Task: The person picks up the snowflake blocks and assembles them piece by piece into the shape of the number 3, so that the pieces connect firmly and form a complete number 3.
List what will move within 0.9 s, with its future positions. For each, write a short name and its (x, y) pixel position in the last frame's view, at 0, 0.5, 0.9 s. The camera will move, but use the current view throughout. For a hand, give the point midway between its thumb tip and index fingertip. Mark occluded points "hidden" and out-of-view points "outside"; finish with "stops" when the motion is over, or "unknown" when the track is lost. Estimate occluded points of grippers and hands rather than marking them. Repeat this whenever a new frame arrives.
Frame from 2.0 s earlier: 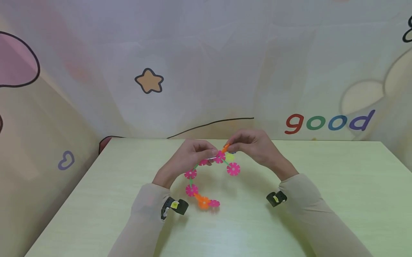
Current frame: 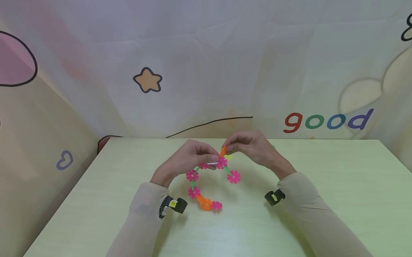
orange snowflake block: (223, 151) (218, 147) (215, 143)
left hand: (221, 157) (217, 153) (215, 148)
right hand: (227, 148) (218, 149) (217, 149)

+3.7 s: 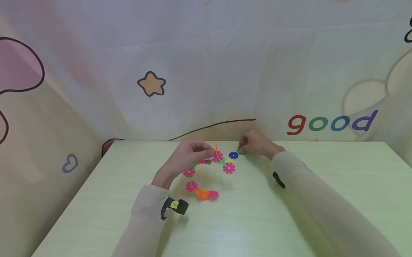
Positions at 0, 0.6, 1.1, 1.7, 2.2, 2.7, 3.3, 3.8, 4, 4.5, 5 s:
pink, green and orange snowflake block assembly: (189, 172) (192, 175) (193, 176) (192, 176) (192, 177) (192, 177) (197, 173) (213, 166) (213, 167) (209, 166) (209, 165)
orange snowflake block: (216, 148) (218, 149) (222, 152) (223, 154) (223, 155) (223, 156) (223, 151) (225, 153) (223, 153) (220, 153) (219, 154)
brown snowflake block: (240, 148) (232, 134) (227, 138) (227, 142) (225, 144) (225, 147) (224, 142) (222, 144) (220, 145) stops
left hand: (216, 151) (219, 154) (222, 156) (223, 157) (222, 158) (223, 158) (223, 154) (220, 146) (219, 146) (216, 144) (216, 144)
right hand: (239, 148) (234, 132) (229, 135) (227, 139) (226, 142) (225, 144) (227, 141) (224, 141) (225, 141) (239, 139) (240, 150)

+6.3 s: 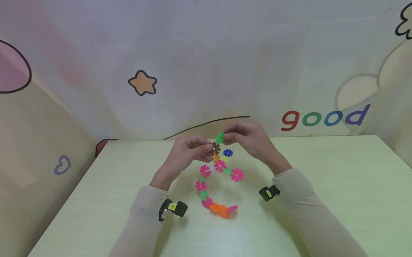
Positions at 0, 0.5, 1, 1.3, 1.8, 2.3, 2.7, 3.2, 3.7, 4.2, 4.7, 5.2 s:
brown snowflake block: (214, 148) (215, 150) (214, 151) (214, 152) (212, 150) (205, 150) (205, 151) (206, 151) (209, 150) (211, 152) stops
green snowflake block: (220, 138) (218, 141) (217, 143) (216, 144) (213, 143) (205, 142) (204, 144) (206, 143) (209, 143) (213, 143) stops
green snowflake block: (214, 157) (214, 157) (214, 157) (214, 157) (214, 157) (214, 157) (214, 157) (217, 153) (220, 134) (219, 134) (217, 134) (216, 136)
left hand: (214, 145) (214, 147) (213, 147) (213, 147) (212, 147) (206, 149) (205, 150) (206, 149) (209, 148) stops
right hand: (225, 136) (223, 139) (222, 141) (221, 141) (216, 138) (219, 146) (217, 154) (221, 151) (225, 133) (225, 131) (223, 132) (222, 136)

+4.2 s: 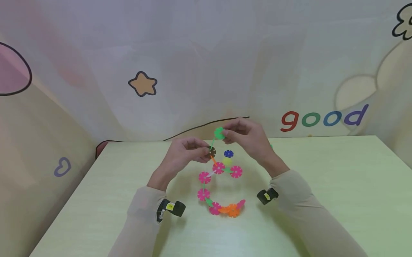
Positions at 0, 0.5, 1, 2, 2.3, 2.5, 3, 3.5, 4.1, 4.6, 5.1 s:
pink, green and orange snowflake block assembly: (205, 178) (204, 178) (203, 179) (202, 182) (201, 181) (200, 181) (200, 181) (208, 181) (219, 189) stops
orange snowflake block: (214, 161) (213, 161) (213, 162) (215, 167) (214, 166) (213, 166) (213, 165) (219, 165) (223, 169) (221, 168) (219, 168)
brown snowflake block: (211, 152) (212, 152) (211, 153) (213, 158) (212, 157) (212, 157) (212, 157) (215, 157) (215, 163) stops
green snowflake block: (213, 143) (213, 144) (213, 145) (216, 151) (215, 150) (214, 150) (214, 150) (215, 149) (214, 155) (212, 155) (211, 154)
green snowflake block: (220, 133) (217, 134) (216, 136) (219, 142) (218, 141) (218, 141) (216, 142) (217, 140) (212, 145) stops
right hand: (225, 132) (224, 133) (222, 136) (225, 140) (224, 141) (223, 140) (222, 141) (221, 138) (218, 142) (232, 138) (228, 149)

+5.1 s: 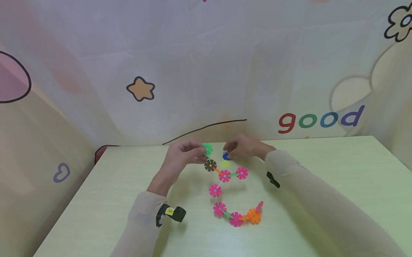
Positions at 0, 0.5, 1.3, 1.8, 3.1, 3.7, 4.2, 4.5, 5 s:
pink, green and orange snowflake block assembly: (215, 191) (214, 191) (216, 193) (215, 198) (211, 201) (215, 196) (223, 196) stops
orange snowflake block: (218, 171) (217, 171) (219, 172) (219, 177) (217, 181) (220, 177) stops
brown snowflake block: (210, 165) (210, 166) (212, 166) (213, 170) stops
green snowflake block: (209, 157) (208, 158) (210, 159) (212, 162) (210, 165) stops
green snowflake block: (207, 148) (208, 149) (209, 150) (211, 153) (210, 157) (209, 155) (206, 157) stops
blue snowflake block: (227, 156) (228, 156) (222, 140) (219, 144) (215, 149) (211, 147) (207, 148) stops
right hand: (227, 152) (229, 155) (227, 139) (223, 143) (219, 148) (215, 144) (216, 143) (226, 152) (223, 162)

